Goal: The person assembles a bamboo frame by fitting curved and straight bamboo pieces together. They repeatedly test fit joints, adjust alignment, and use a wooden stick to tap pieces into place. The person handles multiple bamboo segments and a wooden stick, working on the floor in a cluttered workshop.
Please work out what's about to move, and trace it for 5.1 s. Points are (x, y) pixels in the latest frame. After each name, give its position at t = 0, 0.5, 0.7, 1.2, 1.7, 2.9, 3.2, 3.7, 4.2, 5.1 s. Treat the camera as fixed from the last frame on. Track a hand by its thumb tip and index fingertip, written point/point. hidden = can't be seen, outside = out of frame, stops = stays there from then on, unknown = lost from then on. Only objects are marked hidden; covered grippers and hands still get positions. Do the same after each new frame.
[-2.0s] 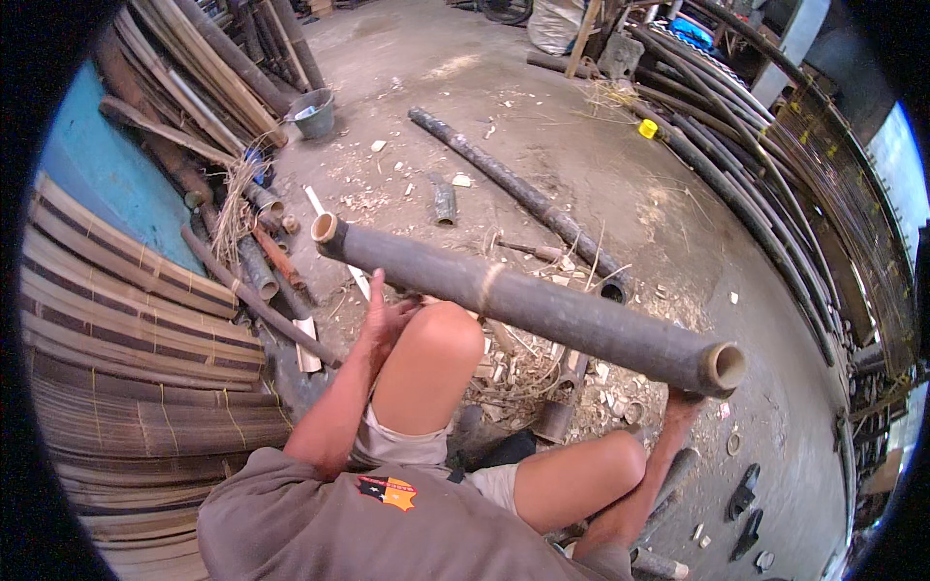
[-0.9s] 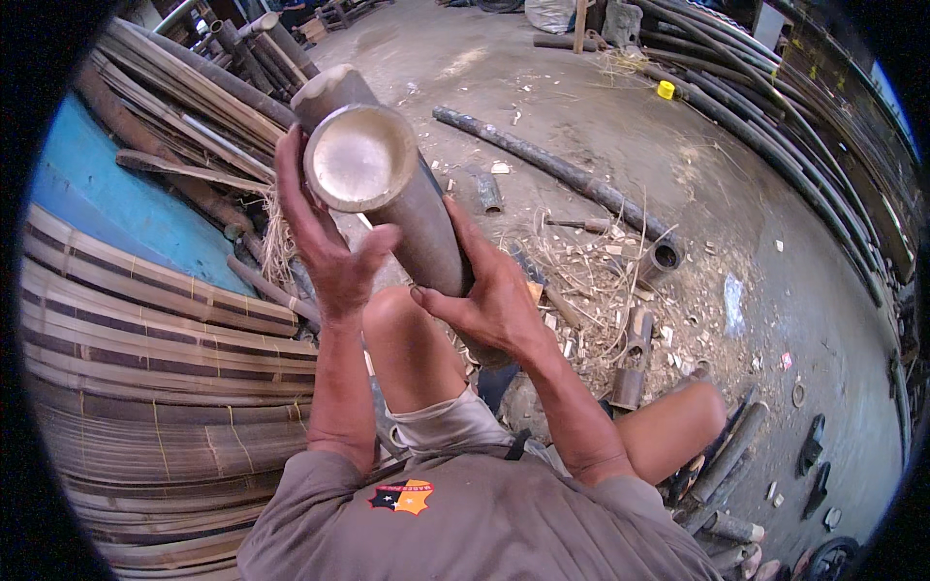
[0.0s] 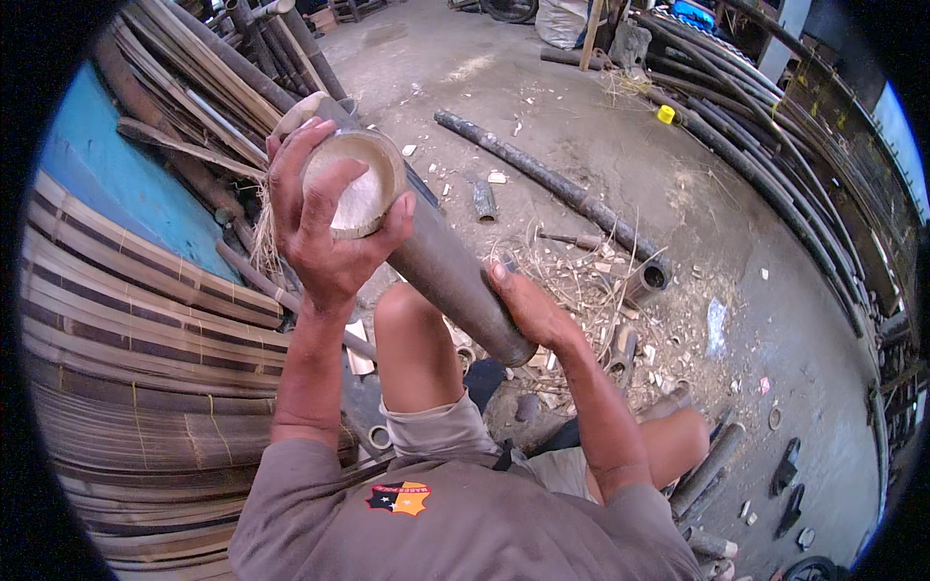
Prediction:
U-shaped bamboo frame: (381, 203) (393, 202) (386, 189) (419, 178) (503, 223) (572, 239) (583, 234) stops
left hand: (403, 191)/(365, 162) (412, 193)/(371, 165) (417, 180)/(375, 154) (396, 178)/(372, 145) (457, 157)/(466, 173) (564, 225)/(564, 238) (558, 219)/(541, 244) (516, 321)/(518, 301) (533, 392)/(534, 369) (558, 422)/(557, 396)
right hand: (491, 262)/(471, 275) (506, 266)/(485, 268) (487, 309)/(490, 251) (524, 329)/(553, 267) (559, 343)/(602, 307) (677, 335)/(702, 336) (713, 364)/(726, 374) (759, 432)/(772, 426) (686, 392)/(708, 375) (673, 377)/(696, 360)

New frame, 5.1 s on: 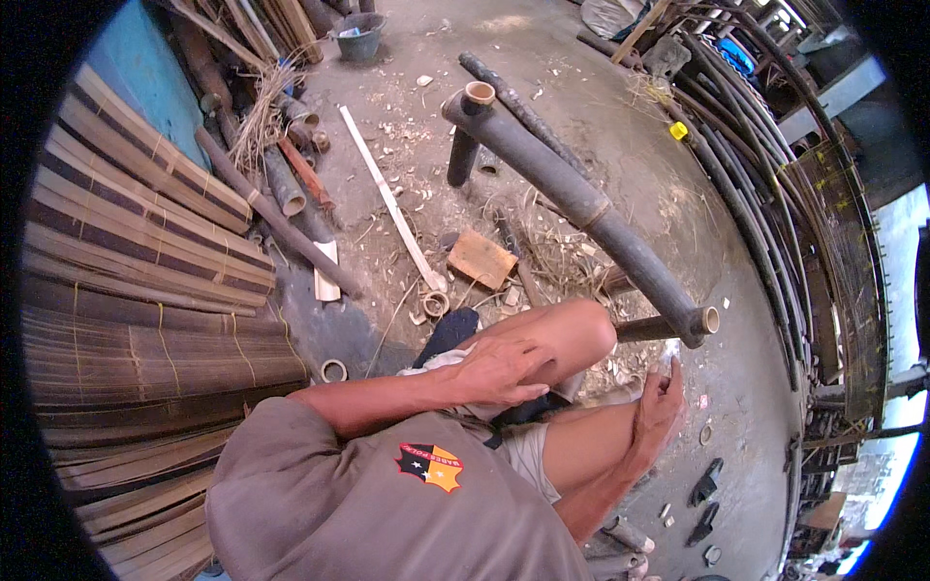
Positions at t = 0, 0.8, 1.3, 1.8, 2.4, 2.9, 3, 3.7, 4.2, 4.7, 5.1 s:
left hand: (545, 389)/(547, 362) (538, 382)/(531, 367) (536, 362)/(535, 350) (557, 316)/(556, 301) (592, 249)/(629, 217) (578, 243)/(620, 219) (577, 245)/(617, 220) (580, 241)/(620, 215) (601, 247)/(640, 213) (611, 308)/(616, 286) (632, 296)/(626, 282)
right hand: (655, 369)/(675, 359) (647, 358)/(667, 346) (647, 356)/(668, 345) (630, 354)/(655, 343) (644, 360)/(658, 351) (733, 265)/(718, 276) (707, 253)/(695, 262) (587, 364)/(576, 370) (523, 448)/(519, 451) (530, 446)/(528, 448) (532, 453)/(530, 453)

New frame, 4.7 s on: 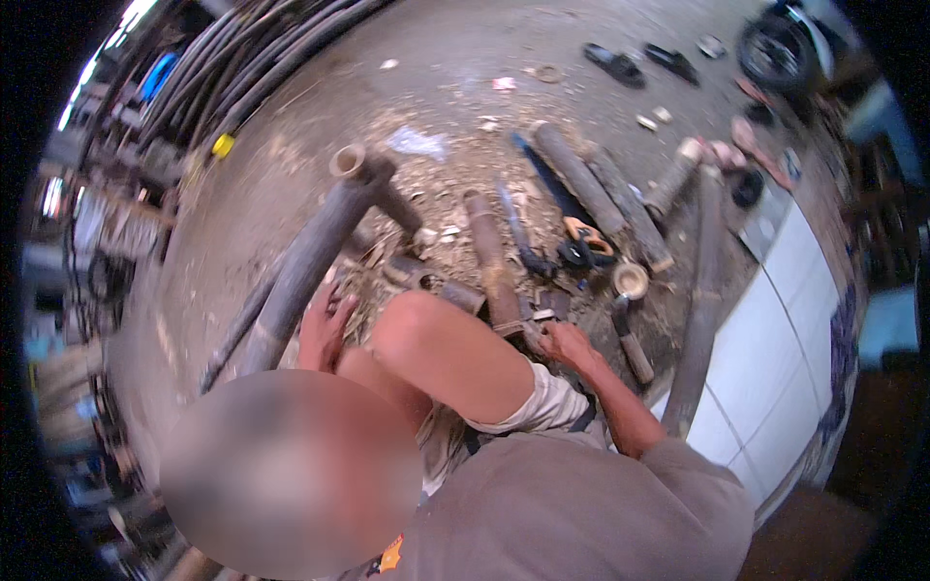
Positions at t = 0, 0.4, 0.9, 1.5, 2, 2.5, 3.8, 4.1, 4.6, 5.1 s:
U-shaped bamboo frame: (273, 327) (273, 327) (283, 314) (286, 316) (276, 368) (216, 417) (285, 489) (279, 507) (277, 494) (272, 489)
left hand: (356, 301)/(339, 284) (337, 282)/(332, 275) (286, 320)/(309, 321) (276, 329)/(294, 308) (264, 377)/(277, 341) (211, 443)/(219, 400) (293, 483)/(299, 474) (323, 498)/(323, 501) (377, 537)/(371, 563) (361, 544)/(354, 563)
right hand: (540, 339)/(546, 334) (551, 331)/(554, 326) (567, 313)/(570, 311) (514, 270)/(521, 268) (482, 266)/(488, 263) (472, 262)/(478, 259) (513, 210)/(520, 211) (479, 210)/(487, 212) (494, 208)/(498, 212) (482, 164)/(481, 169)

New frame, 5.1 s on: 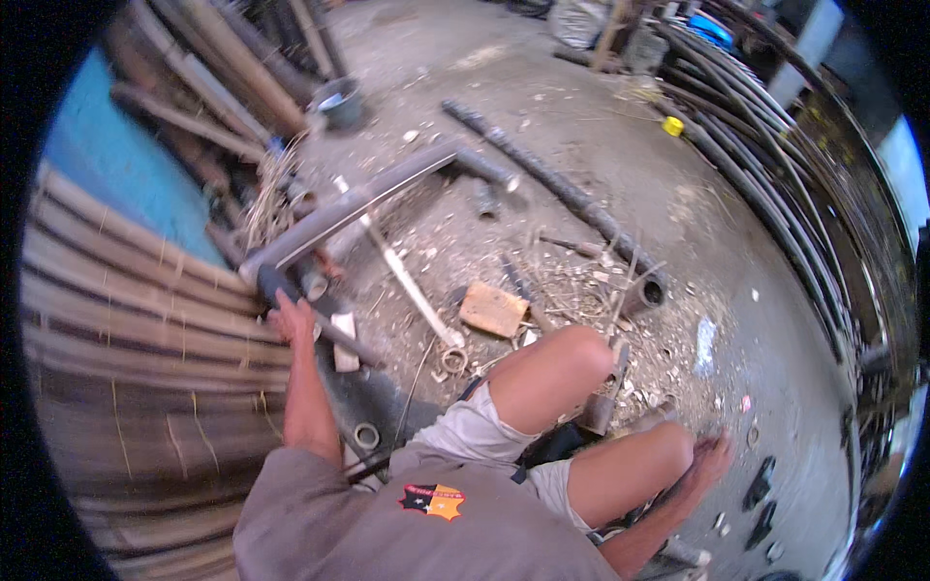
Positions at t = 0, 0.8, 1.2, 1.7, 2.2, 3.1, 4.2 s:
left hand: (308, 300)/(280, 287) (569, 380)/(589, 329) (567, 380)/(592, 336) (569, 378)/(587, 336) (577, 380)/(590, 338) (591, 387)/(597, 341) (580, 375)/(592, 330)
right hand: (728, 434)/(720, 430) (635, 345)/(647, 325) (639, 349)/(650, 333) (636, 350)/(644, 335) (635, 349)/(648, 328) (650, 355)/(661, 333) (648, 347)/(655, 343)

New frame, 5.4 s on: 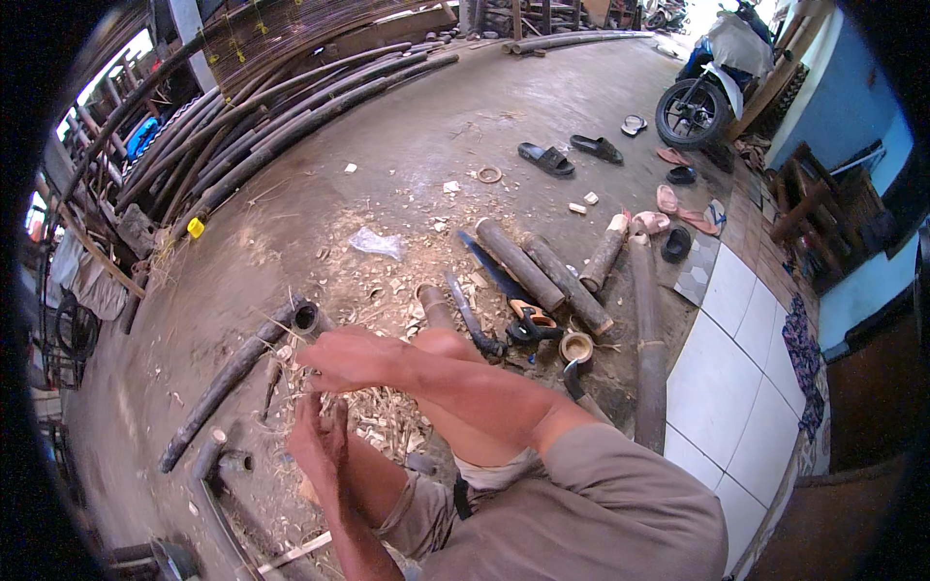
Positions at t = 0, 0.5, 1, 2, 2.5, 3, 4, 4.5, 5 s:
left hand: (342, 406)/(318, 391) (348, 411)/(326, 395) (348, 414)/(325, 399) (349, 418)/(326, 403) (348, 417)/(324, 402) (347, 421)/(324, 406) (330, 418)/(310, 402) (324, 418)/(305, 404) (247, 400)/(239, 383)
right hand: (315, 382)/(318, 363) (321, 380)/(321, 359) (321, 382)/(317, 358) (322, 383)/(321, 361) (326, 381)/(318, 356) (321, 383)/(316, 364) (315, 379)/(318, 367) (450, 280)/(455, 256) (634, 392)/(668, 374)

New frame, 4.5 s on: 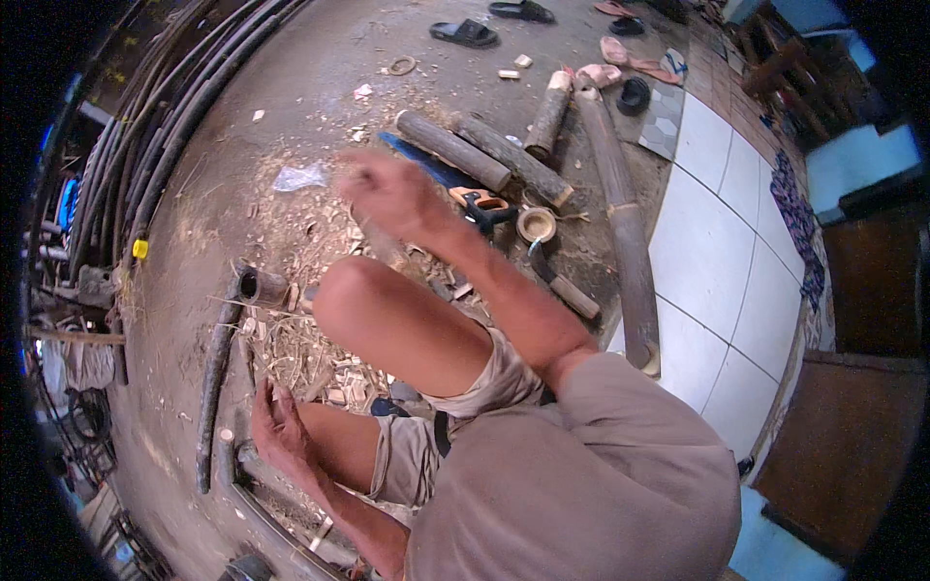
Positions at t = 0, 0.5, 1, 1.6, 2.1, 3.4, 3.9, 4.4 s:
long bamboo pole with end holes: (625, 208) (628, 211) (617, 209) (482, 188) (314, 334) (303, 369) (282, 375) (275, 370)
short mottled bamboo tube: (514, 160) (514, 160) (514, 160) (514, 160) (514, 160) (514, 160) (543, 151) hidden
left hand: (281, 388)/(262, 379) (205, 403)/(198, 387) (206, 432)/(197, 415) (197, 415)/(181, 399) (320, 390)/(284, 348) (328, 415)/(288, 398) (312, 401)/(280, 393) (360, 437)/(336, 436)
right hand: (351, 194)/(353, 164) (617, 266)/(652, 241) (611, 259)/(628, 251) (560, 272)/(572, 211) (377, 297)/(333, 283) (512, 189)/(520, 167) (564, 187)/(572, 165) (538, 174)/(548, 154)

